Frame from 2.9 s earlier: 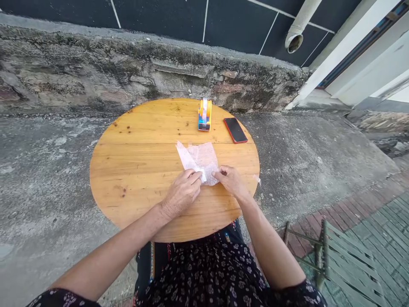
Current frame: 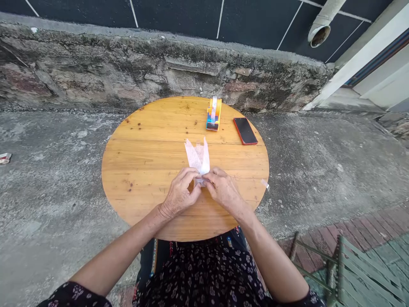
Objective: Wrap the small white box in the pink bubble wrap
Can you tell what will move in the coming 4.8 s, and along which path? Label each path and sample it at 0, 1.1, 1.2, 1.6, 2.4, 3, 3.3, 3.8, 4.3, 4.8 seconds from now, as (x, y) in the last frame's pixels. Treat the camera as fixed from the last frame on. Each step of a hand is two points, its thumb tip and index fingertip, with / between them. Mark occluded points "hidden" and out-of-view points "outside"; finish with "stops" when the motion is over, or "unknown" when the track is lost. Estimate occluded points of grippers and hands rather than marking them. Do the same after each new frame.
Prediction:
left hand: (197, 183)/(202, 179) (198, 164)/(203, 163) (198, 163)/(203, 163) (197, 164)/(201, 162) (198, 160)/(197, 147) (191, 156)/(199, 150) (196, 161)/(206, 161) (194, 161)/(206, 158) (192, 163)/(205, 158) (190, 157)/(194, 156)

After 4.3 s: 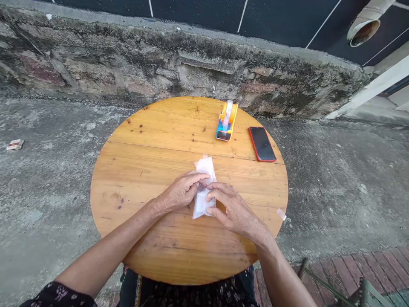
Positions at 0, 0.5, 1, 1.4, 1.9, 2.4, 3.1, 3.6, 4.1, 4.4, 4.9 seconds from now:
left hand: (195, 183)/(211, 178) (194, 175)/(198, 174) (201, 173)/(205, 174) (204, 172)/(207, 175) (206, 176)/(208, 177) (211, 178)/(209, 175) (211, 179)/(212, 176) (192, 186)/(198, 186) (193, 191)/(204, 190) (191, 199)/(206, 188) (198, 216)/(207, 196)

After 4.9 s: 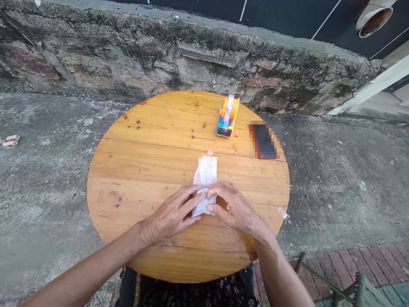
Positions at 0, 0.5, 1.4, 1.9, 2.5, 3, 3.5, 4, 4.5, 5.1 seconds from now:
pink bubble wrap sheet: (205, 184) (203, 192) (201, 190) (202, 192) (202, 191) (204, 192) stops
small white box: (203, 201) (201, 211) (201, 202) (202, 205) (202, 207) stops
left hand: (198, 214)/(207, 195) (195, 218)/(207, 199) (199, 202)/(203, 190) (195, 213)/(204, 189) (195, 214)/(205, 196) (195, 212)/(206, 201) (196, 212)/(208, 199) (196, 211)/(208, 197) (197, 213)/(208, 198) (199, 213)/(210, 197)
right hand: (209, 207)/(209, 202) (209, 211)/(208, 208) (205, 216)/(203, 188) (205, 217)/(201, 195) (206, 215)/(201, 196) (224, 206)/(217, 198) (216, 195)/(202, 191) (208, 174)/(200, 165) (211, 173)/(204, 171) (209, 176)/(202, 172)

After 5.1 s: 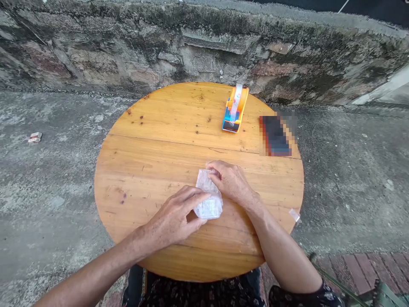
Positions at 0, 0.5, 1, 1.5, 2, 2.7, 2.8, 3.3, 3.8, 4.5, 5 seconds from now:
small white box: (208, 207) (209, 198) (212, 198) (209, 191) (210, 187) (209, 189) stops
left hand: (203, 214)/(214, 198) (208, 208)/(215, 191) (211, 192)/(217, 184) (205, 185)/(209, 179) (203, 192)/(202, 174) (203, 198)/(207, 181) (203, 198)/(207, 180) (202, 200)/(203, 181) stops
right hand: (213, 174)/(206, 170) (213, 175)/(208, 172) (216, 189)/(213, 183) (212, 191)/(209, 181) (211, 187)/(209, 178) (224, 196)/(219, 198) (224, 196)/(218, 197) (225, 197)/(217, 191) (229, 168)/(224, 169) (218, 163)/(212, 159) (220, 166)/(204, 161)

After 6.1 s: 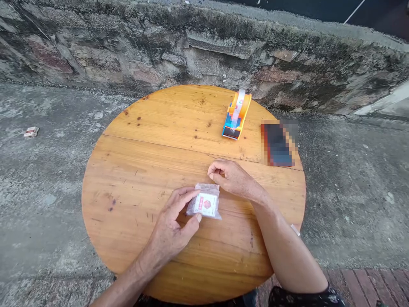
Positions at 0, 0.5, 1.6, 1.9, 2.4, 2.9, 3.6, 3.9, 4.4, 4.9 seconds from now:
pink bubble wrap sheet: (204, 201) (205, 201) (207, 202) (208, 201) (208, 201) (206, 206) (204, 210) stops
small piece of clear tape: (204, 178) (204, 178) (204, 178) (204, 178) (204, 178) (204, 178) (204, 178) (204, 178) (212, 173) (210, 184)
left hand: (196, 212)/(201, 192) (197, 211)/(202, 191) (200, 209)/(204, 191) (201, 209)/(204, 190) (200, 209)/(203, 188) (191, 217)/(192, 195) (199, 213)/(197, 189) (202, 214)/(205, 195) stops
right hand: (214, 175)/(211, 178) (212, 182)/(210, 187) (214, 190)/(209, 203) (218, 190)/(209, 198) (222, 182)/(213, 189) (224, 183)/(216, 186) (228, 199)/(221, 187) (220, 175)/(217, 173) (212, 176)/(211, 170) (212, 186)/(205, 179)

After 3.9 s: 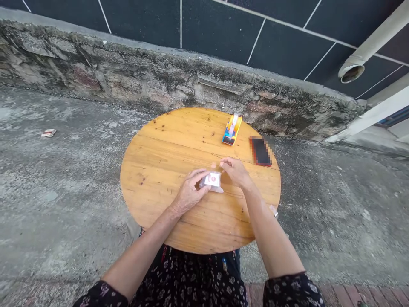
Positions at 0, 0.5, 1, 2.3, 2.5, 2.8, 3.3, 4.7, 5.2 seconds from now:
left hand: (209, 185)/(211, 173) (208, 184)/(213, 172) (208, 185)/(212, 173) (208, 185)/(211, 172) (209, 184)/(212, 172) (209, 185)/(211, 172) (209, 184)/(212, 172) (192, 191)/(189, 175) unknown
right hand: (221, 164)/(219, 163) (216, 164)/(215, 161) (216, 168)/(212, 165) (217, 175)/(209, 174) (220, 177)/(209, 175) (223, 184)/(211, 178) (232, 186)/(225, 178) (274, 235)/(270, 225) (272, 229)/(278, 223)

